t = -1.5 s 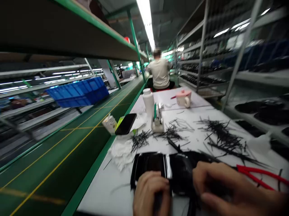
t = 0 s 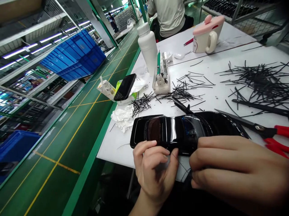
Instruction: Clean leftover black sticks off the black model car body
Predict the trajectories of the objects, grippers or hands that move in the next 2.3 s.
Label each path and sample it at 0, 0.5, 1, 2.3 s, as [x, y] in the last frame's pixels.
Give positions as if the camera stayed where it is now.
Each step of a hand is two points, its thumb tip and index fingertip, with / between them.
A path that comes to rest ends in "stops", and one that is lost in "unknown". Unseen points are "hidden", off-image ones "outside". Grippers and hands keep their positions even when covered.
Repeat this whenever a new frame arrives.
black model car body: [183, 133] [178, 133] [170, 135] [167, 136]
long black plastic strip: [195, 133] [192, 129] [184, 130] hidden
left hand: [168, 149]/[169, 163] [170, 151]/[170, 176] [169, 158]/[166, 183] [168, 150]/[164, 153]
right hand: [199, 181]/[205, 194] [190, 158]/[181, 162] [179, 159]/[181, 160] unknown

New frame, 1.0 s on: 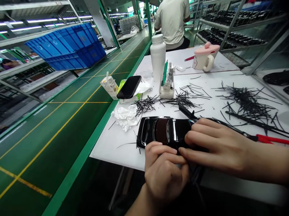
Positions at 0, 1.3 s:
left hand: [178, 155]/[179, 178] [174, 149]/[173, 151]

